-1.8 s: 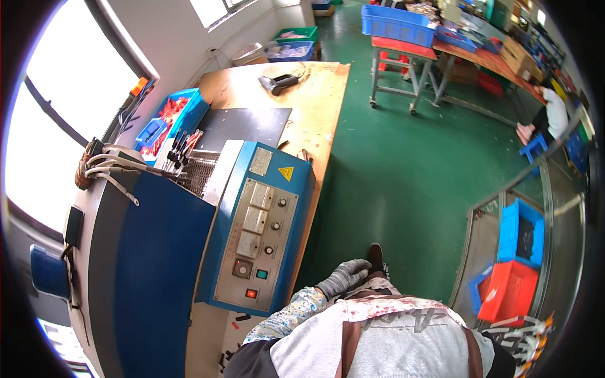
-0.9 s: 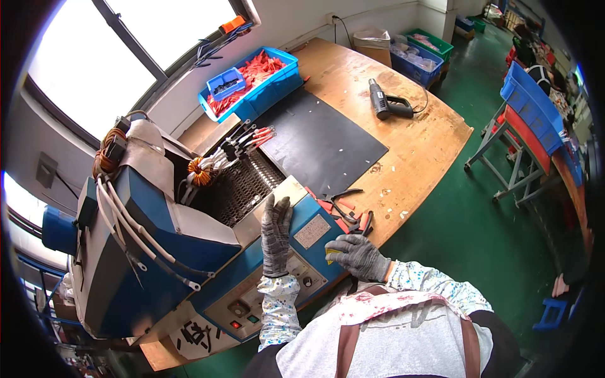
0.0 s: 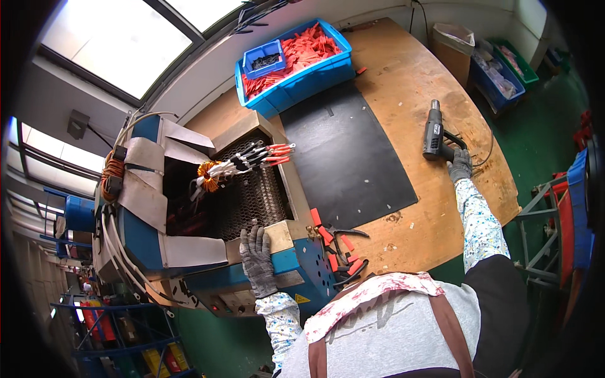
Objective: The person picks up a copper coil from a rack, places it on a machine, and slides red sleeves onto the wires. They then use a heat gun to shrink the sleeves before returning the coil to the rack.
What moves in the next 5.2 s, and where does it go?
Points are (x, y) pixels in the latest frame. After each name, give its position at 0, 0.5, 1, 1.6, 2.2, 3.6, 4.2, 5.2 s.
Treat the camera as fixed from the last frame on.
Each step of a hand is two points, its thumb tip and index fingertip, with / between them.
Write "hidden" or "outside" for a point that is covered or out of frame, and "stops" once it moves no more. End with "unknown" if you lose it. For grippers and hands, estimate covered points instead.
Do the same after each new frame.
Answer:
black heat gun: (436, 138) (422, 149) (359, 160) (357, 155) (358, 152) (360, 151) (357, 148) (362, 150)
copper coil with sleeved wires: (209, 176) (209, 176) (209, 176) (209, 176) (209, 176) (209, 176) (209, 176) (245, 155)
right hand: (450, 164)/(457, 146) (432, 166)/(434, 155) (372, 185)/(371, 168) (370, 182)/(370, 169) (372, 179)/(373, 168) (375, 179)/(374, 166) (371, 176)/(371, 163) (374, 177)/(375, 166)

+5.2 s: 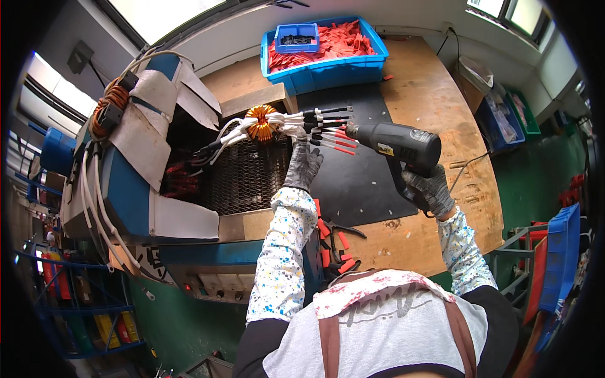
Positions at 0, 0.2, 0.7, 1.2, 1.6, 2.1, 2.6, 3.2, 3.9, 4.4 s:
black heat gun: (403, 146) (408, 147) (413, 145) (413, 140) (415, 143) (417, 158) (433, 155) (441, 145) (452, 149) (452, 149)
copper coil with sleeved wires: (262, 123) (268, 120) (276, 114) (276, 113) (277, 113) (281, 112) (288, 113) (299, 108) (305, 107) (310, 105)
left hand: (295, 133)/(306, 138) (295, 115)/(306, 117) (288, 115)/(308, 116) (295, 114)/(314, 114) (299, 113)/(316, 114) (303, 112)/(321, 114) (309, 120)/(320, 117) (305, 122)/(318, 116) (313, 121)/(327, 115) (317, 123)/(336, 115)
right hand: (405, 176)/(406, 166) (408, 179)/(409, 170) (412, 179)/(414, 169) (414, 175)/(417, 163) (415, 179)/(418, 165) (415, 191)/(423, 175) (432, 188)/(438, 174) (442, 179)/(445, 169) (456, 184)/(458, 173) (457, 184)/(460, 171)

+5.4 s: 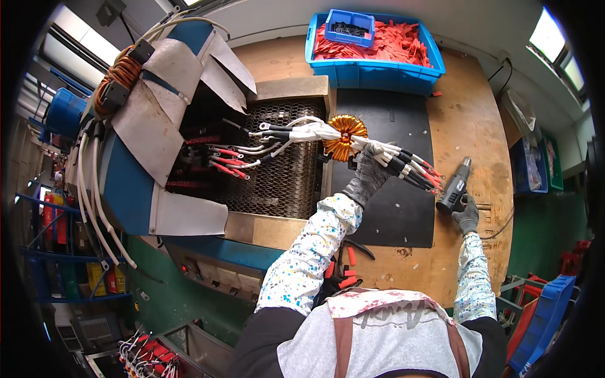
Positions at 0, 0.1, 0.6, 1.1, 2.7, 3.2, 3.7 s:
black heat gun: (455, 189) (456, 189) (445, 222) stops
copper coil with sleeved wires: (345, 138) (350, 136) (367, 156) (450, 257) outside outside outside
left hand: (377, 145)/(393, 145) (382, 145)/(398, 146) (408, 184)/(412, 183) (350, 206)/(373, 203) outside outside outside
right hand: (455, 211)/(464, 196) (459, 181)/(467, 167) (380, 184)/(364, 172) (404, 261)/(404, 244) outside outside outside

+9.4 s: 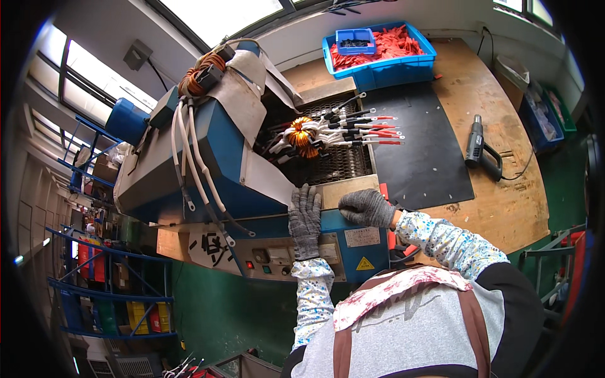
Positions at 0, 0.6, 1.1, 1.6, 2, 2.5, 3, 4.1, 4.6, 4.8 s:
copper coil with sleeved wires: (303, 137) (303, 137) (303, 137) (303, 137) (316, 127) (317, 125) (332, 119) (423, 296) outside outside
right hand: (345, 212)/(344, 208) (344, 212)/(343, 207) (344, 211)/(342, 206) (340, 170)/(339, 165) (339, 128)/(349, 121) (352, 134)/(355, 141) (379, 146)/(381, 155) (430, 274)/(427, 265) outside outside

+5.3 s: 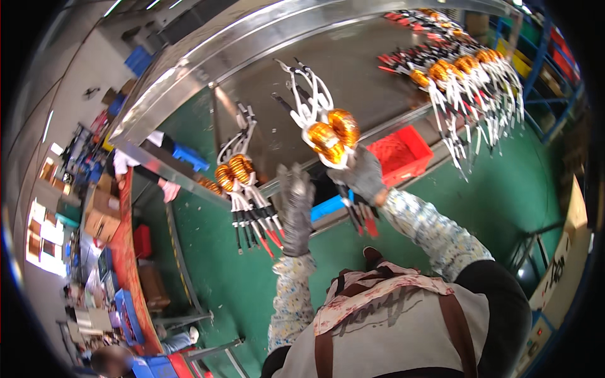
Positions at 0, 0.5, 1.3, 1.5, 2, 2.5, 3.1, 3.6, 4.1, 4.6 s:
copper coil with sleeved wires: (332, 137) (266, 159) (261, 157) (261, 157) hidden hidden hidden hidden hidden hidden
left hand: (300, 181)/(288, 166) (290, 226)/(269, 212) (367, 267)/(366, 252) (394, 255)/(399, 241) (459, 310)/(466, 303) outside unknown
right hand: (333, 172)/(336, 156) (271, 193)/(285, 173) (396, 278)/(398, 271) (403, 291)/(408, 284) (464, 325)/(472, 321) unknown

